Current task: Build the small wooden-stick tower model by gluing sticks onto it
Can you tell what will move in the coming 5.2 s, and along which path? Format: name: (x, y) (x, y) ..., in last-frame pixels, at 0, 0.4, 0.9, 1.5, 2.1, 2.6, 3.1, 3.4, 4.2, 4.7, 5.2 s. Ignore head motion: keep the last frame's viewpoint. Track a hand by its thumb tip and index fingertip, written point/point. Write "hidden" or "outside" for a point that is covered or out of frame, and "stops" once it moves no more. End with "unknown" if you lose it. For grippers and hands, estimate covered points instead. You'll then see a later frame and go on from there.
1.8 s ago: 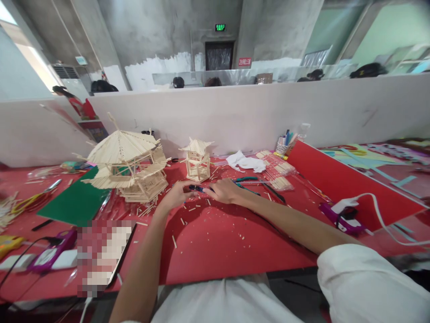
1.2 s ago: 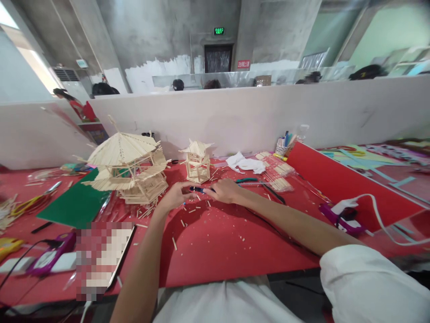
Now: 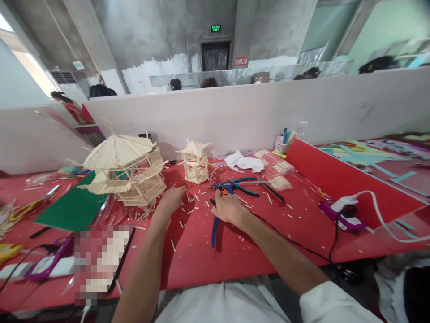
blue-handled cutting pliers: (216, 220) (223, 224) stops
short wooden stick piece: hidden hidden (196, 204) (196, 204) (196, 201) (197, 200) (196, 199) (198, 196) (204, 191) stops
left hand: (178, 197)/(188, 193) (175, 199)/(185, 192) (187, 206)/(193, 206) (184, 211)/(192, 213) (185, 210)/(194, 211) (186, 209)/(195, 210) (188, 206)/(195, 207) (194, 199)/(197, 200) (207, 193)/(205, 190) (206, 191)/(205, 188) (205, 190)/(206, 187)
right hand: (215, 207)/(219, 193) (216, 207)/(216, 198) (208, 206)/(208, 205) (207, 205)/(203, 206) (207, 205)/(203, 206) (209, 204)/(207, 206) (209, 204)/(205, 206) (202, 198)/(199, 198) (204, 192)/(206, 190) (204, 190)/(206, 186) (205, 189)/(207, 185)

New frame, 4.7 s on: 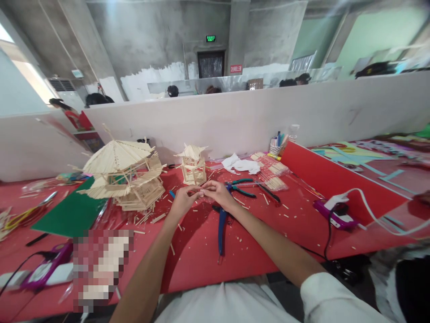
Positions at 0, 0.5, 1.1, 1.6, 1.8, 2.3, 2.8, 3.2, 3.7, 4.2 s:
left hand: (203, 193)/(203, 190) (203, 192)/(204, 189) (202, 197)/(204, 186) (202, 197)/(204, 185) (201, 198)/(205, 189) (202, 199)/(205, 189) (201, 199)/(204, 191) (200, 198)/(204, 190) (183, 187)/(185, 181) (166, 194)/(170, 195)
right hand: (202, 192)/(204, 189) (202, 191)/(204, 187) (203, 190)/(206, 184) (201, 193)/(204, 185) (201, 195)/(203, 186) (201, 194)/(202, 186) (201, 194)/(202, 186) (201, 194)/(202, 186) (201, 193)/(202, 191) (197, 201)/(197, 200)

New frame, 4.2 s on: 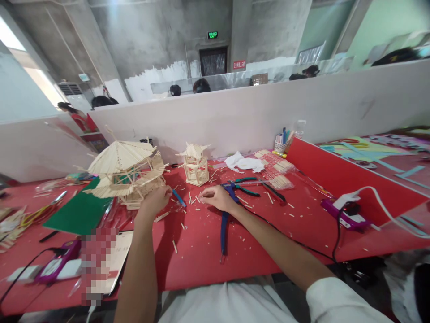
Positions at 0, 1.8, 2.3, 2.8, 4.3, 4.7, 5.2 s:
thin wooden stick: hidden hidden hidden hidden hidden (161, 195) (189, 195)
left hand: (169, 193)/(172, 194) (175, 194)/(177, 193) (175, 196)/(177, 196) (144, 215)/(144, 212) unknown

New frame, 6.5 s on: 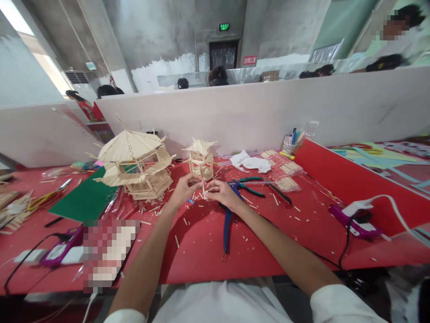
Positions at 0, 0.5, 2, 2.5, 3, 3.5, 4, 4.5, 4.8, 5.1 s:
short wooden stick piece: (206, 194) (209, 186) (211, 182) (201, 207) (201, 205) (205, 193) (207, 190) stops
thin wooden stick: (204, 188) (209, 180) (206, 178) (202, 179) (202, 178) (204, 183) (209, 185) (209, 186) (211, 184) (211, 183)
left hand: (205, 185)/(202, 183) (209, 193)/(209, 178) (208, 186)/(206, 183) (204, 185)/(202, 184) (203, 187)/(201, 186) (207, 192)/(204, 190) (211, 196)/(208, 194) (209, 198)/(206, 193) (212, 196)/(207, 193) (213, 192)/(211, 192)
right hand: (204, 195)/(208, 191) (208, 187)/(213, 182) (210, 184)/(213, 182) (204, 213)/(203, 211) (202, 207)/(204, 208) (205, 195)/(207, 196) (208, 190)/(208, 190) (207, 191)/(209, 189) (208, 189)/(210, 189) (210, 187)/(211, 187)

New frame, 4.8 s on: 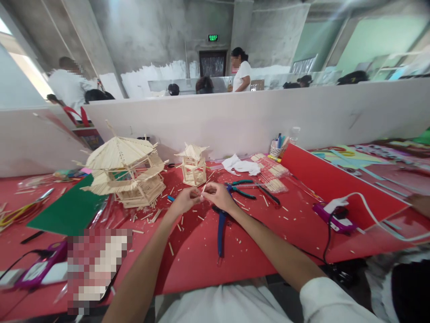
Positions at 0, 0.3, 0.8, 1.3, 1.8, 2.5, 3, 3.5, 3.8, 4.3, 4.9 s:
blue-handled cutting pliers: (222, 220) (222, 220) (222, 220) (222, 220) (224, 223) (220, 215) (219, 177) (227, 170) (229, 172) (227, 176) (214, 179)
thin wooden stick: (204, 188) (204, 188) (204, 187) (198, 187) (198, 188) (192, 186) stops
left hand: (205, 200)/(201, 198) (207, 197)/(205, 197) (206, 196)/(204, 197) (202, 194)/(198, 196) (199, 194)/(197, 198) (195, 191)/(192, 193) (194, 189)/(192, 191) (195, 190)/(193, 193) stops
right hand: (202, 194)/(204, 193) (204, 192)/(205, 191) (205, 191)/(205, 187) (209, 194)/(209, 192) (211, 220)/(229, 209) (213, 207)/(220, 206) (226, 169)/(218, 176) (237, 164)/(225, 168) (239, 164)/(222, 172) (235, 167)/(214, 177) (221, 177)/(212, 192)

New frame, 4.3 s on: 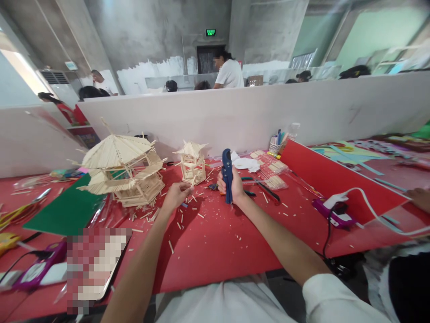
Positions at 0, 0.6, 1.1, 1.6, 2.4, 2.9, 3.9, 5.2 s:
blue-handled cutting pliers: (227, 172) (214, 175) (210, 181) (209, 186) (206, 190) (206, 190) (197, 193) (221, 220)
thin wooden stick: (193, 182) (193, 181) (193, 180) (195, 183) (198, 184) (198, 185) (188, 195) (187, 200)
left hand: (195, 189)/(193, 192) (197, 188)/(193, 190) (197, 187)/(194, 189) (198, 189)/(196, 193) (201, 195)/(198, 197) (201, 195)/(197, 197) (194, 198)/(190, 199) (185, 203)/(186, 205)
right hand: (234, 164)/(213, 175) (220, 174)/(211, 189) (210, 184)/(217, 183) (210, 188)/(217, 188) (207, 191)/(215, 194) (207, 192)/(214, 192) (200, 194)/(208, 199) (215, 213)/(220, 204)

